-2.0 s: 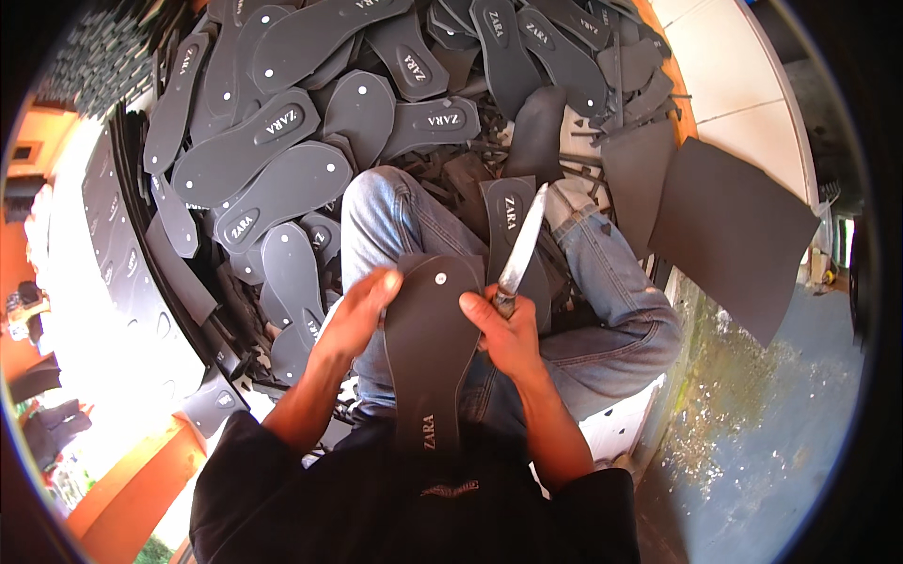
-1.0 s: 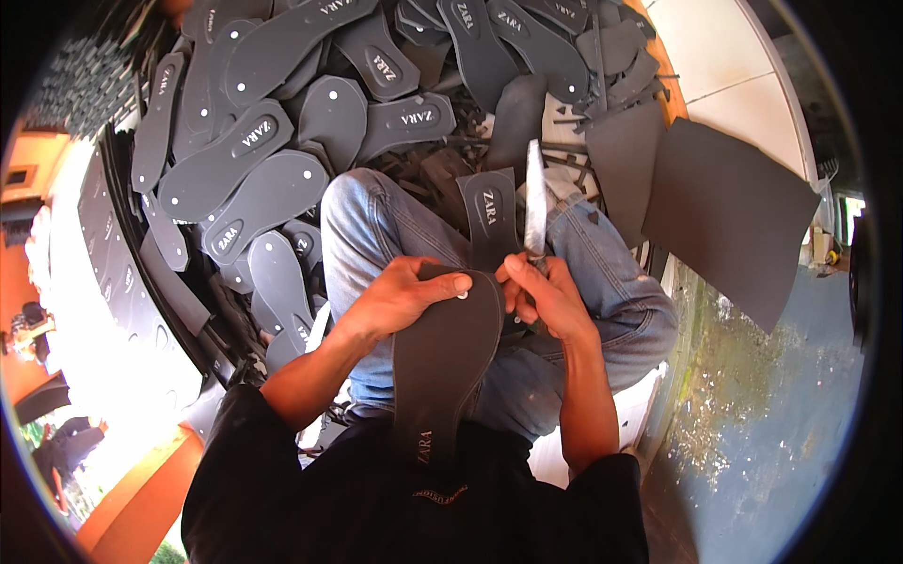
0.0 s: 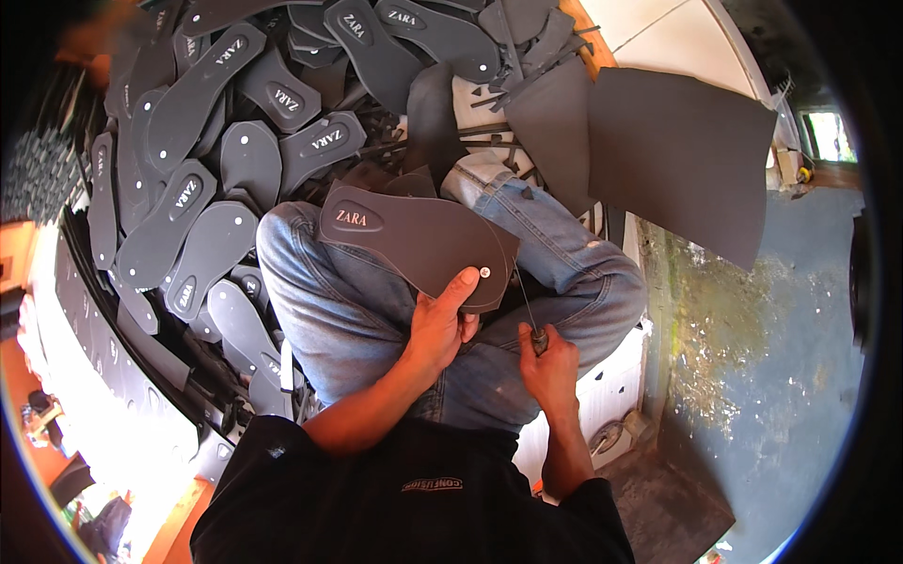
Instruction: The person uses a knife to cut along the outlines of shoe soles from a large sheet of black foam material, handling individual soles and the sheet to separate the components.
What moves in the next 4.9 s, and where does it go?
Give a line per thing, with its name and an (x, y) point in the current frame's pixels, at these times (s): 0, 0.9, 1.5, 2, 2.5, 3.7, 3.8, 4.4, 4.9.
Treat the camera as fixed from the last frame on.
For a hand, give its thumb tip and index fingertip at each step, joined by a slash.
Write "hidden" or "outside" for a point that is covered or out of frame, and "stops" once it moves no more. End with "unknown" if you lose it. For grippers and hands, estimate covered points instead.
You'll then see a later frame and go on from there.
pointed knife with dark handle: (529, 310) (485, 255) (460, 321) (486, 218) (537, 244) (478, 275) (503, 269) (528, 274) (470, 333)
black ZARA foam sole: (420, 243) (393, 277) (382, 375) (394, 381) (373, 244) (388, 277) (384, 252) (214, 109) (214, 109)
black ZARA foam sole: (397, 245) (397, 245) (397, 245) (397, 245) (397, 245) (397, 245) (397, 245) (428, 238) (383, 374)
left hand: (467, 269)/(472, 275) (386, 296)/(393, 283) (377, 286)/(392, 291) (415, 302)/(430, 306) (443, 268)/(452, 271) (443, 324)/(447, 313) (436, 302)/(434, 288) (403, 173)/(393, 170) (400, 280)/(394, 284)
right hand: (524, 329)/(536, 348) (451, 309)/(458, 317) (452, 336)/(475, 352) (443, 278)/(450, 287) (475, 279)/(480, 295) (477, 306)/(486, 316) (483, 303)/(492, 317) (495, 298)/(502, 320) (466, 343)/(485, 357)

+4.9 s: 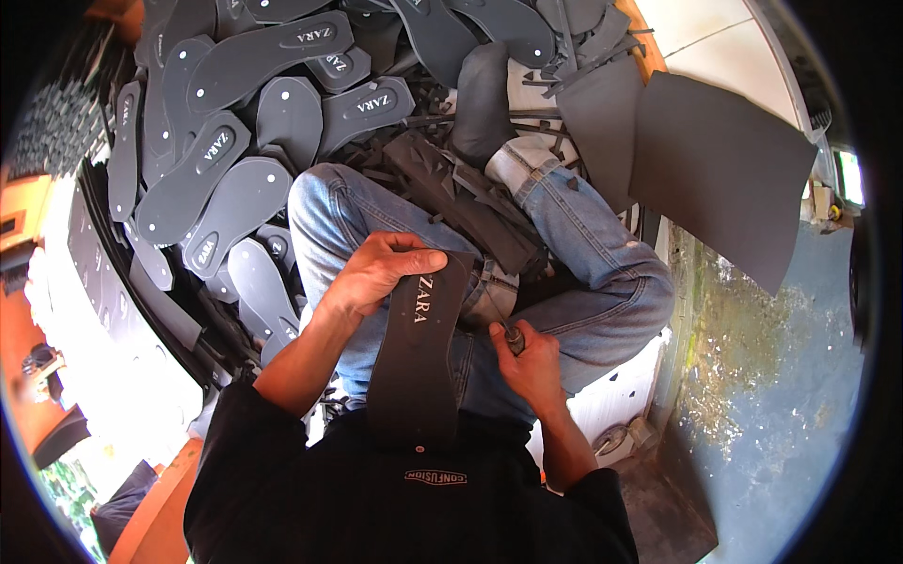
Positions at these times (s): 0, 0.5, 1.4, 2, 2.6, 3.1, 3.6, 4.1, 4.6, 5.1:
pointed knife with dark handle: (501, 319) (496, 288) (550, 303) (526, 279) (527, 323) (506, 330) (498, 284) (562, 191) (582, 276) (540, 306)
black ZARA foam sole: (418, 352) (425, 362) (441, 224) (449, 264) (429, 299) (427, 355) (439, 358) (469, 331) (455, 220) (445, 243)
left hand: (442, 256)/(434, 259) (466, 278)/(452, 279) (501, 273)/(502, 257) (494, 320)/(496, 308) (389, 214)/(406, 217) (438, 278)/(440, 279) (452, 287)/(453, 285) (447, 229)/(466, 248) (479, 245)/(492, 245) (475, 276)/(476, 271)
right hand: (496, 329)/(512, 344) (494, 301)/(504, 304) (541, 317)/(552, 338) (518, 287)/(527, 298) (497, 357)/(510, 364) (502, 338)/(515, 346) (487, 302)/(495, 293) (528, 243)/(526, 255) (550, 286)/(551, 307) (537, 322)/(544, 336)

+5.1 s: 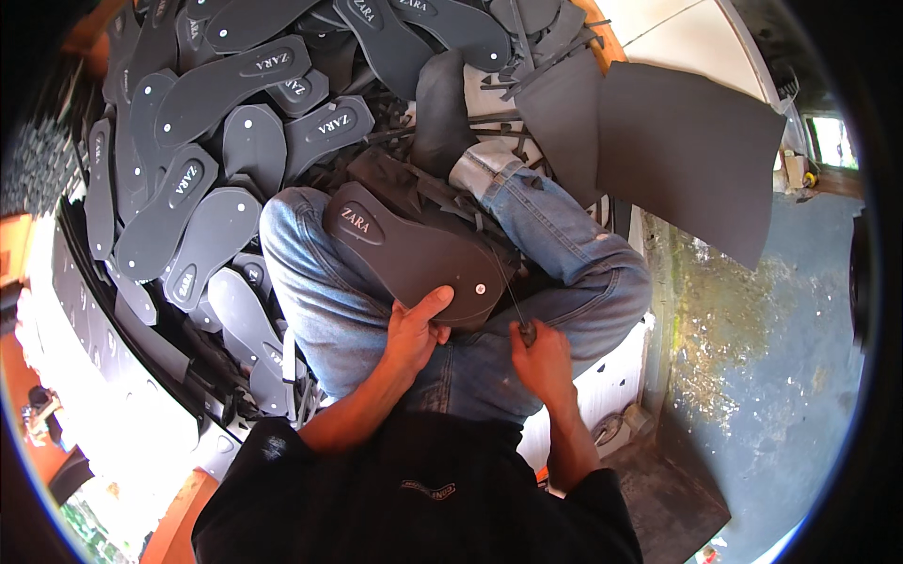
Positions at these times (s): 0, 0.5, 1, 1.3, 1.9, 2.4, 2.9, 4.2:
pointed knife with dark handle: (516, 307) (488, 271) (560, 256) (537, 254) (529, 255) (666, 51) (697, 78) (590, 173)
black ZARA foam sole: (415, 255) (403, 254) (389, 210) outside (224, 13) stops
black foam sheet with sole outlines: (687, 154) (687, 154) (687, 154) (687, 154) (687, 154) (681, 150) (685, 175) (483, 134)
left hand: (445, 285)/(448, 279) (432, 287)/(434, 282) (412, 252)/(407, 245) (297, 26)/(311, 29) (365, 154)/(358, 144) (383, 164)/(376, 154) (385, 163)/(382, 154) (433, 160)/(434, 166)
right hand: (515, 324)/(524, 337) (498, 305)/(502, 306) (525, 287)/(528, 304) (519, 283)/(524, 297) (519, 281)/(528, 289) (694, 95)/(700, 82) (724, 116)/(729, 102) (574, 190)/(578, 198)

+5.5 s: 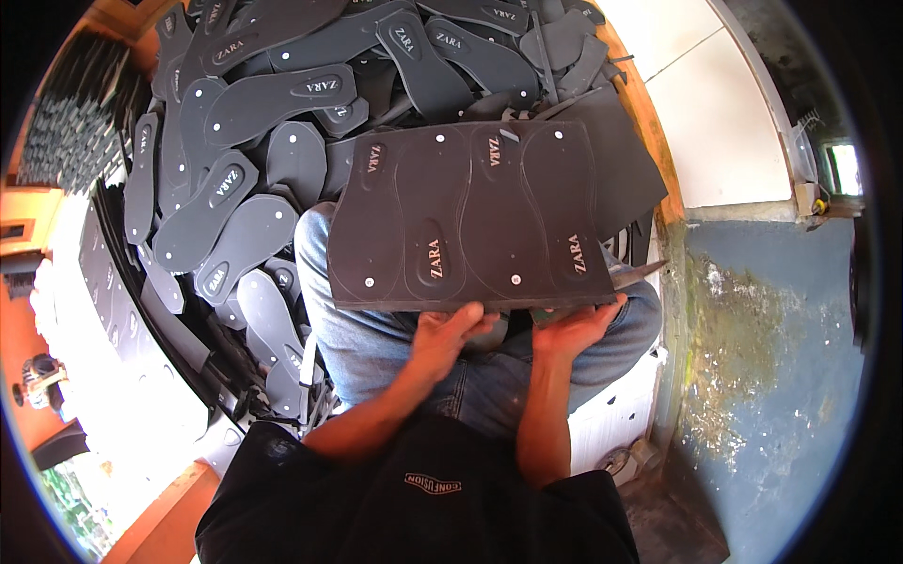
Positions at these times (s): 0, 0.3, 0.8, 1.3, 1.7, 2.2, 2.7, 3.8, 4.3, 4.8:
pointed knife with dark handle: (625, 279) (643, 277) (648, 221) (608, 291) (610, 280) (563, 353) (541, 361) (534, 333) hidden hidden
black foam sheet with sole outlines: (468, 219) (476, 224) (437, 170) (445, 215) (462, 234) (469, 224) (464, 223) (452, 227) (449, 226) (443, 228)
left hand: (459, 308)/(464, 296) (307, 271)/(348, 269) (402, 308)/(404, 284) (512, 311)/(524, 320) (528, 324)/(542, 330) (527, 296)/(530, 305) (519, 307)/(525, 314) (505, 323)/(514, 327) (506, 329)/(515, 330) (502, 332)/(515, 341)
right hand: (623, 295)/(593, 262) (627, 272)/(611, 270) (620, 229)/(595, 221) (569, 313)/(556, 310) (577, 302)/(563, 304) (550, 373)/(557, 367) (537, 380)/(541, 374) (523, 341)/(529, 338) (513, 290)/(523, 291) (511, 247)/(518, 251)

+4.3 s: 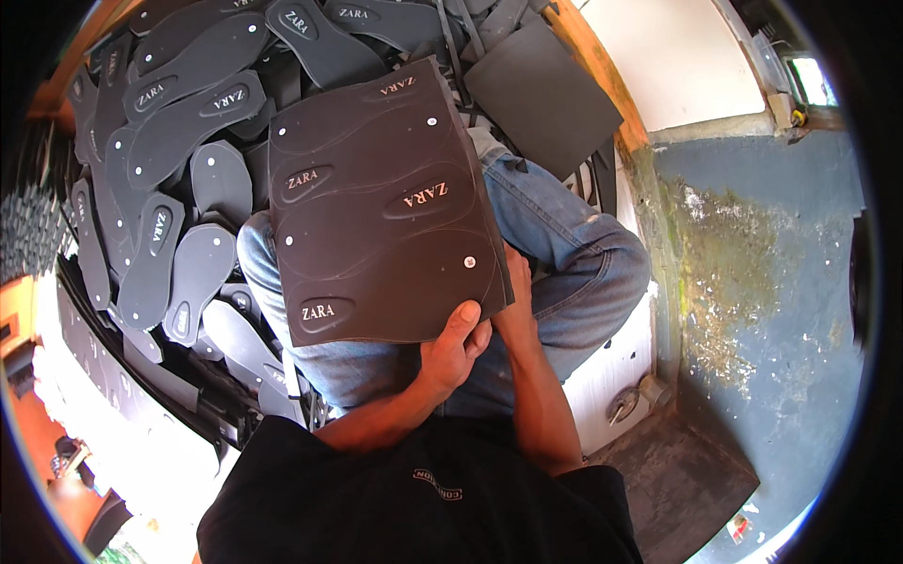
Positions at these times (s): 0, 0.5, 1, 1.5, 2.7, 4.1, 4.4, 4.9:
pointed knife with dark handle: hidden hidden hidden hidden (574, 81) (457, 191) (467, 193) (343, 219)
black foam sheet with sole outlines: (384, 209) (380, 213) (373, 212) (371, 210) (374, 192) (397, 152) stops
long knife with black handle: (290, 377) (290, 377) (290, 377) (290, 377) hidden (290, 402) (258, 424) (270, 250)
left hand: (468, 306)/(479, 304) (464, 312)/(481, 316) (455, 325)/(469, 334) (450, 359)/(460, 374) (273, 315)/(276, 278) (312, 427)/(297, 425) (293, 438)/(284, 437) (272, 299)/(294, 309)
right hand: (473, 257)/(485, 255) (463, 212)/(473, 213) (450, 164)/(461, 164) (439, 107)/(450, 108) (543, 107)/(537, 116) (467, 238)/(476, 220) (469, 235)/(476, 220) (373, 247)/(376, 247)

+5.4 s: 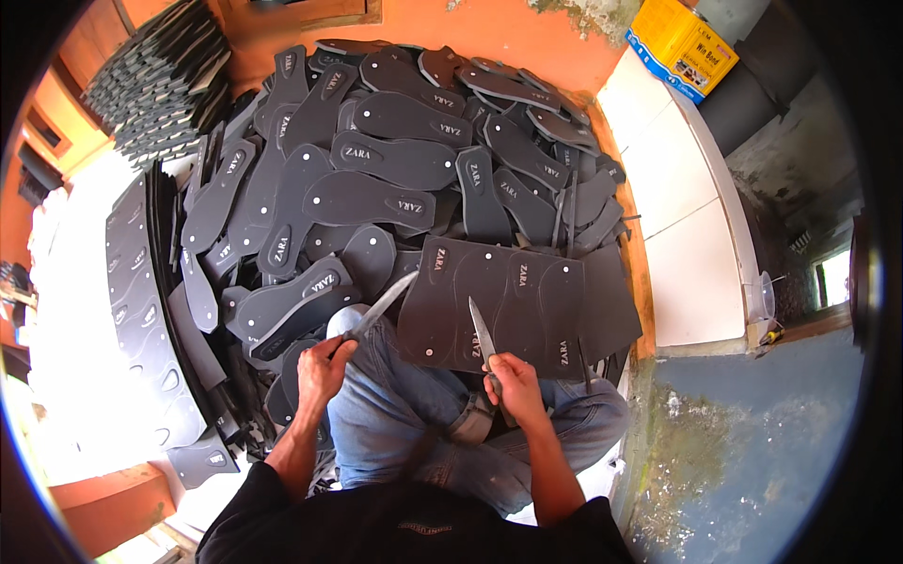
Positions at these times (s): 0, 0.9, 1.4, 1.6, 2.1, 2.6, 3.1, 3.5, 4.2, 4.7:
pointed knife with dark handle: (484, 343) (458, 341) (468, 335) (469, 336) (451, 336) (528, 355) (507, 376) (517, 355) (496, 454) (486, 461)
black foam sheet with sole outlines: (494, 307) (494, 307) (494, 307) (494, 307) (494, 307) (494, 307) (497, 311) (501, 320) (493, 357) (492, 359)
long knife with black handle: (374, 313) (479, 336) (475, 333) (471, 341) (463, 343) (303, 348) hidden hidden hidden hidden
left hand: (355, 345)/(351, 345) (438, 363)/(431, 347) (434, 356)/(425, 340) (428, 368)/(423, 381) (418, 372)/(419, 378) (286, 383)/(282, 380) (417, 312)/(398, 288) (439, 341)/(440, 334) (436, 405)/(437, 396) (435, 406)/(437, 397)
right hand: (491, 355)/(483, 367) (468, 354)/(457, 369) (477, 355)/(463, 368) (484, 363)/(481, 368) (466, 364)/(469, 367) (526, 373)/(515, 378) (493, 401)/(500, 387) (496, 381)/(501, 370) (479, 474)/(485, 472) (479, 482)/(479, 478)

